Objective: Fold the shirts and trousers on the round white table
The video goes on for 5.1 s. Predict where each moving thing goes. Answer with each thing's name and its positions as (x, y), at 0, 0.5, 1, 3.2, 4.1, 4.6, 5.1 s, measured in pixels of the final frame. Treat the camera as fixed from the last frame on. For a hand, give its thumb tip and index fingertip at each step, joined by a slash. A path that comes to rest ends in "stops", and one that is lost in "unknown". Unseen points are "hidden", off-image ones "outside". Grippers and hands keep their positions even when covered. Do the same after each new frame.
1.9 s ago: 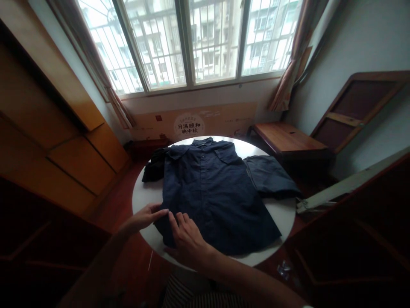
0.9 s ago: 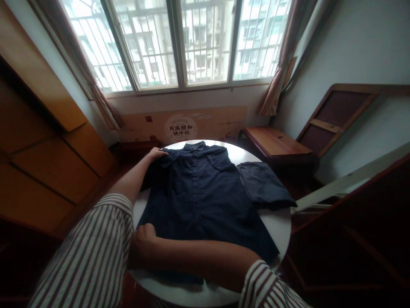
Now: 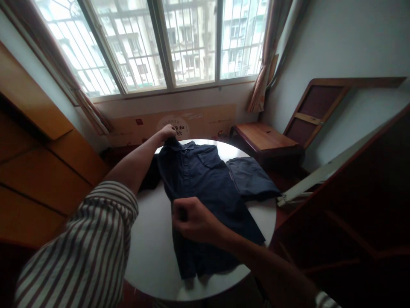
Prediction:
navy button-up shirt: (202, 192) (216, 203) (215, 198) (198, 217) (198, 214) (205, 207) (206, 200)
left hand: (179, 136)/(178, 134) (217, 146)/(216, 143) (203, 273)/(206, 245) (196, 137)/(194, 141) (185, 156)/(183, 156) (190, 155)/(189, 152) (172, 229)/(187, 228)
right hand: (175, 220)/(179, 223) (253, 245)/(253, 244) (251, 230)/(248, 220) (209, 164)/(202, 168) (211, 172)/(212, 170) (208, 168)/(208, 161) (226, 261)/(218, 237)

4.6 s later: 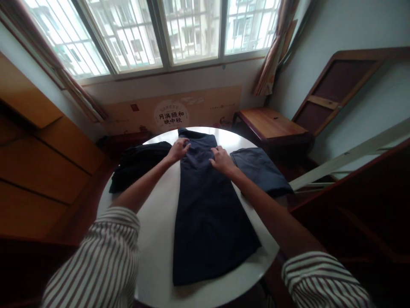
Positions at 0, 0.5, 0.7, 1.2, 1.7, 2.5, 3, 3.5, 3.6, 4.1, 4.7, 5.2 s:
left hand: (189, 146)/(189, 142) (170, 229)/(186, 228) (175, 233)/(185, 235) (185, 166)/(190, 161) (193, 148)/(190, 143) (226, 154)/(218, 148) (224, 164)/(221, 165) (226, 160)/(223, 165) (227, 161)/(223, 167) (192, 154)/(190, 148) (198, 142)/(193, 138) (226, 159)/(217, 164)
right hand: (210, 160)/(210, 152) (229, 266)/(220, 239) (216, 246)/(218, 239) (168, 215)/(173, 193) (167, 222)/(171, 197) (170, 226)/(170, 200) (208, 206)/(214, 200) (230, 199)/(233, 202) (233, 199)/(235, 204) (179, 210)/(180, 194) (171, 229)/(170, 200) (171, 230)/(171, 201)

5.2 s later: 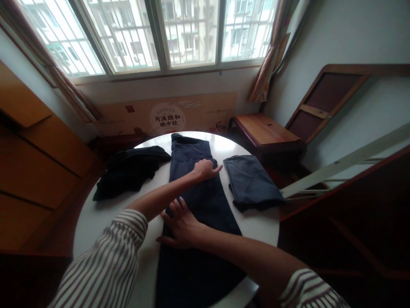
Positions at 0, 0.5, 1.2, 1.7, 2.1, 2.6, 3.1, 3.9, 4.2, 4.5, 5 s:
navy button-up shirt: (199, 205) (196, 202) (198, 211) (197, 209) (199, 210) (198, 210) (192, 233) (195, 182) (196, 181) (195, 181) (188, 144)
left hand: (219, 166)/(210, 170) (218, 171)/(213, 175) (219, 173)/(216, 177) (182, 173)/(182, 166) (173, 175)/(179, 169) (171, 265)/(182, 266) outside/(171, 302) (171, 151)/(171, 158) (170, 156)/(169, 156) (181, 156)/(175, 158) (150, 135)/(146, 125)
right hand: (157, 243)/(160, 210) (179, 224)/(181, 220) (222, 205)/(226, 211) (223, 207)/(227, 214) (223, 208)/(227, 214) (240, 289)/(222, 243) outside/(224, 307) (206, 153)/(205, 153) unknown

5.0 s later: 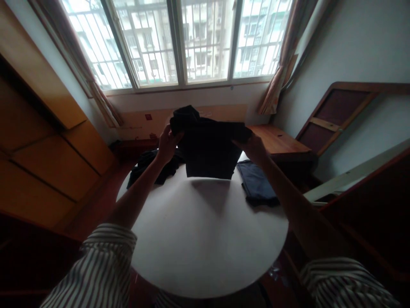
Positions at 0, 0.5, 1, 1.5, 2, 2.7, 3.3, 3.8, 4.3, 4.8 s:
navy button-up shirt: (209, 145) (218, 218) (215, 219) (207, 207) (209, 209) (206, 206) (208, 210) stops
left hand: (183, 136)/(179, 129) (174, 227)/(184, 227) (202, 180)/(196, 179) (192, 172)/(190, 171) (203, 179)/(204, 172) (185, 175)/(183, 174) (207, 186)/(211, 181) (232, 222)/(234, 206) (199, 190)/(193, 179) (213, 217)/(221, 203)
right hand: (232, 143)/(233, 134) (258, 219)/(241, 218) (198, 217)/(190, 200) (201, 246)/(187, 228) (206, 265)/(190, 242) (177, 215)/(171, 208) (206, 176)/(205, 186) (210, 172)/(209, 167) (217, 167)/(216, 168) (213, 167)/(216, 162)

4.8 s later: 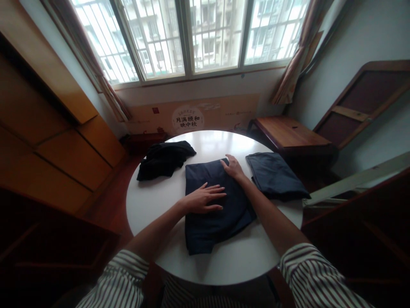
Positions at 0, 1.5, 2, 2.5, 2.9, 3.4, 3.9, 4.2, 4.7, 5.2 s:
navy button-up shirt: (217, 202) (217, 202) (214, 203) (216, 208) (213, 221) (217, 223) (217, 223) (220, 225) (208, 160) (211, 201)
left hand: (221, 210)/(229, 195) (195, 174)/(188, 162) (196, 168)/(194, 166) (193, 186)/(192, 178) (185, 234)/(189, 239) (185, 222)/(198, 214) (185, 229)/(193, 222) (195, 208)/(192, 202) (186, 174)/(190, 168) (203, 211)/(203, 207)
right hand: (221, 160)/(225, 154) (225, 189)/(225, 177) (227, 192)/(230, 178) (237, 173)/(229, 162) (251, 223)/(235, 219) (248, 219)/(227, 211) (212, 207)/(208, 192) (226, 201)/(224, 192) (235, 168)/(226, 162) (223, 214)/(216, 202)

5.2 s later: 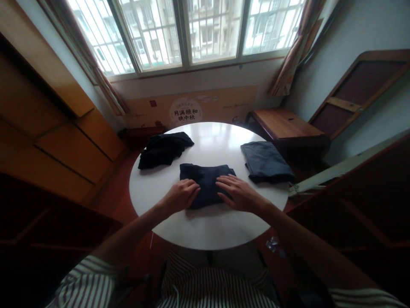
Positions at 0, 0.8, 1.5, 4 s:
navy button-up shirt: (208, 184) (209, 187) (209, 183) (275, 165)
left hand: (201, 193)/(201, 189) (200, 172)/(199, 166) (208, 204)/(212, 189) (262, 163)/(241, 157)
right hand: (218, 195)/(213, 185) (203, 175)/(202, 167) (238, 174)/(229, 171) (276, 148)/(272, 149)

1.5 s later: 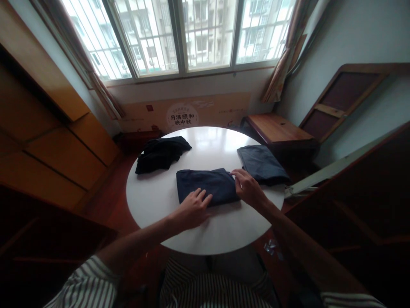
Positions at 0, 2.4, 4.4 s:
navy button-up shirt: (208, 187) (270, 168) (263, 165)
left hand: (207, 208)/(210, 193) (258, 167)/(237, 160) (245, 192)/(254, 186)
right hand: (236, 178)/(227, 175) (270, 152)/(267, 153) (241, 152)/(239, 146)

